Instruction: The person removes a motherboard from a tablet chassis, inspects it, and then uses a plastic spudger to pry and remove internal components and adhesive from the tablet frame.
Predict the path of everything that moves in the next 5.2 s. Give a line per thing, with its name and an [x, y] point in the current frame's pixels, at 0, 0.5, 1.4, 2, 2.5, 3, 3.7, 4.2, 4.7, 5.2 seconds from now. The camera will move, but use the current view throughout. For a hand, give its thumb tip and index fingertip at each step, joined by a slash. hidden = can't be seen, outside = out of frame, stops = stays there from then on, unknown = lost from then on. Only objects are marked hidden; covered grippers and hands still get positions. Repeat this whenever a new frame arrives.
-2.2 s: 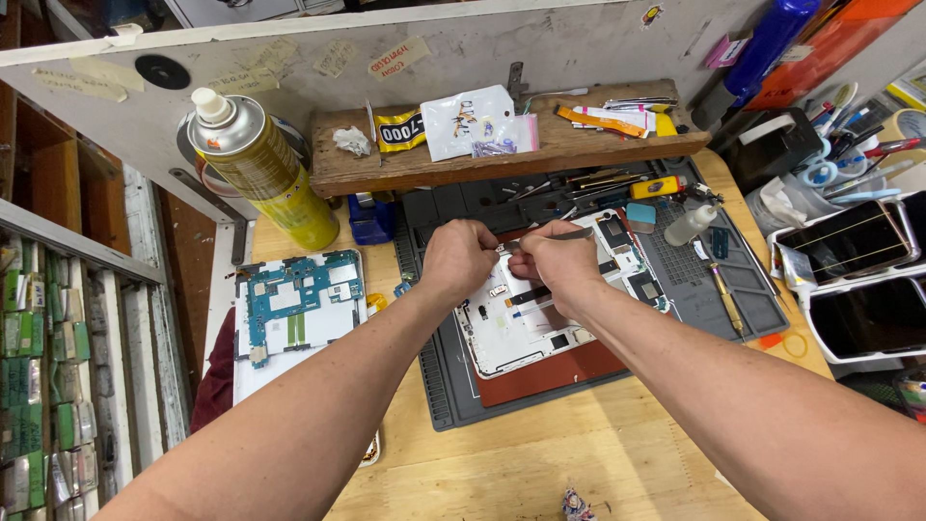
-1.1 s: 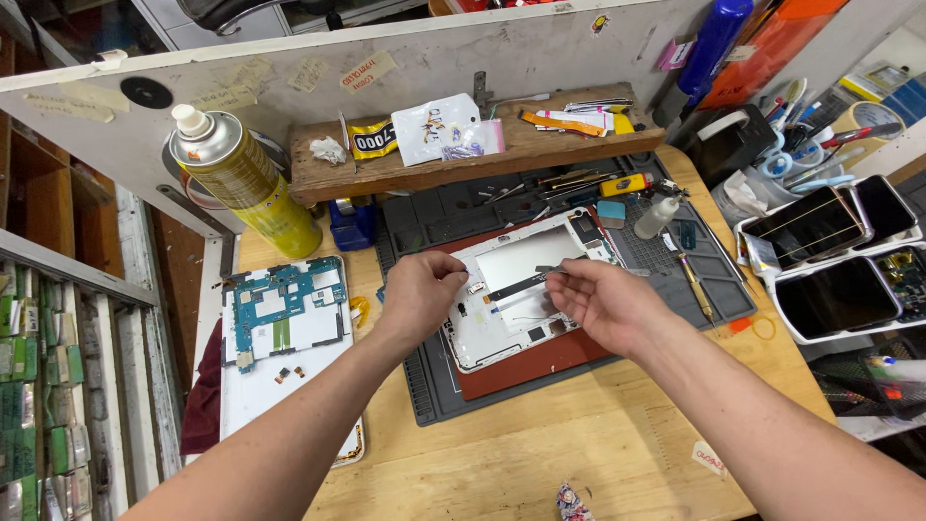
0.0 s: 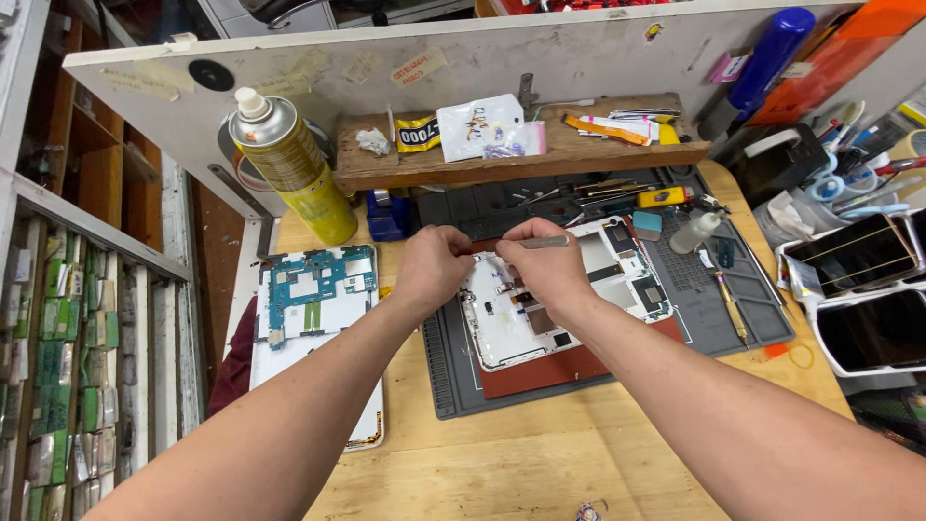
flat metal pry tool: [532, 243] [516, 248] [501, 256] [522, 241] [526, 234] [518, 236] [502, 217] [494, 215] [489, 212] [485, 216]
right hand: [498, 245]/[502, 246] [489, 249]/[493, 250] [480, 251]/[485, 256] [492, 249]/[500, 249] [492, 248]/[501, 248] [494, 240]/[490, 241] [492, 227]/[486, 236] [481, 230]/[480, 235] stops

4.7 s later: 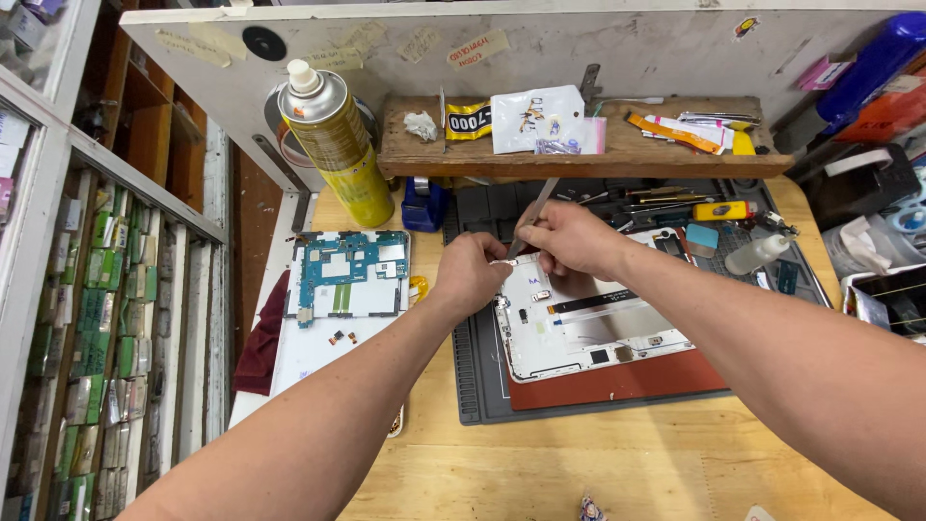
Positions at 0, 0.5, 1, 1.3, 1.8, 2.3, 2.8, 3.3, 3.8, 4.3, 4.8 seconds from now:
flat metal pry tool: [534, 214] [529, 217] [571, 220] [610, 234] [642, 248] [629, 216] [625, 213] [605, 214] [604, 212] [617, 213] [713, 267]
left hand: [511, 269]/[503, 260] [510, 268]/[501, 260] [513, 266]/[513, 267] [524, 275]/[521, 274] [533, 291]/[534, 293] [569, 257]/[564, 246] [573, 260]/[568, 248] [580, 258]/[569, 249] [579, 256]/[567, 248] [580, 255]/[576, 246] [578, 248]/[573, 248]
right hand: [522, 232]/[522, 238] [518, 229]/[520, 240] [555, 225]/[554, 227] [596, 233]/[596, 238] [629, 246]/[630, 253] [616, 225]/[610, 222] [610, 223]/[599, 225] [596, 223]/[592, 227] [594, 220]/[592, 224] [600, 221]/[598, 227] [678, 273]/[676, 278]

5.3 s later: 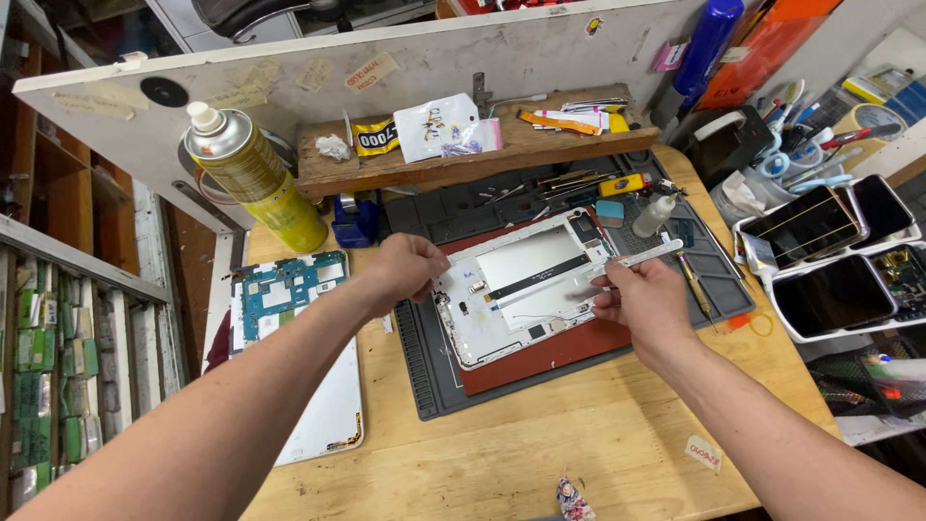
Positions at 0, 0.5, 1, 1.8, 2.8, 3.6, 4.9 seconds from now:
flat metal pry tool: [629, 262] [668, 277] [678, 273] [646, 250] [639, 250] hidden hidden
small clear dropper bottle: [654, 216] [654, 216] [654, 216] [654, 216] [654, 216] [653, 208] [646, 254]
left hand: [448, 263]/[445, 271] [473, 283]/[466, 284] [476, 289]/[472, 287] [579, 242]/[588, 227] [582, 251]/[588, 240] [576, 249]/[573, 224] [581, 310]/[577, 258]
right hand: [611, 261]/[611, 273] [648, 276]/[643, 284] [651, 273]/[648, 269] [640, 238]/[635, 241] [625, 242]/[616, 238] [643, 223]/[658, 207] [645, 271]/[649, 243]

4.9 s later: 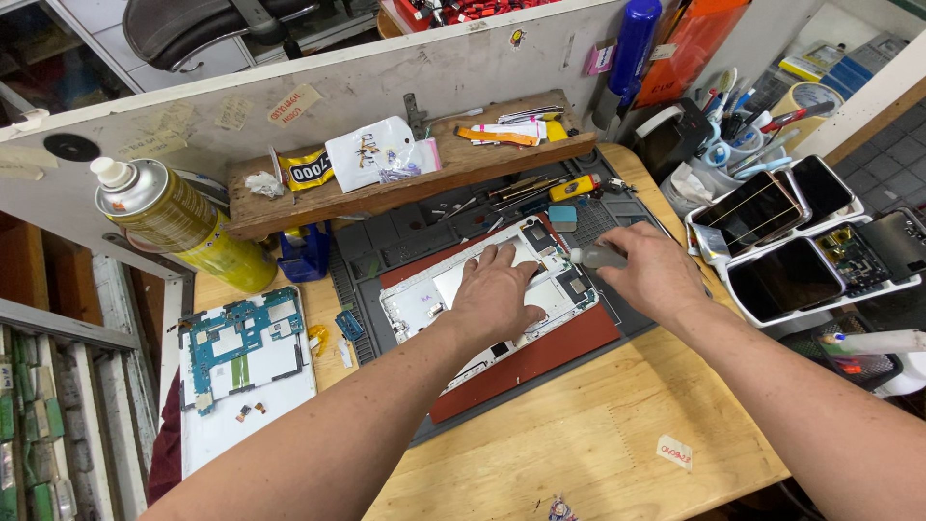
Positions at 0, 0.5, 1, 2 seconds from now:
small clear dropper bottle: [600, 258] [598, 256] [618, 205] [605, 216]
left hand: [540, 322]/[534, 267] [541, 321]/[534, 267] [540, 321]/[535, 266] [548, 250]/[549, 265]
right hand: [601, 274]/[602, 245] [603, 273]/[603, 245] [610, 215]/[624, 203] [681, 182]/[634, 211]

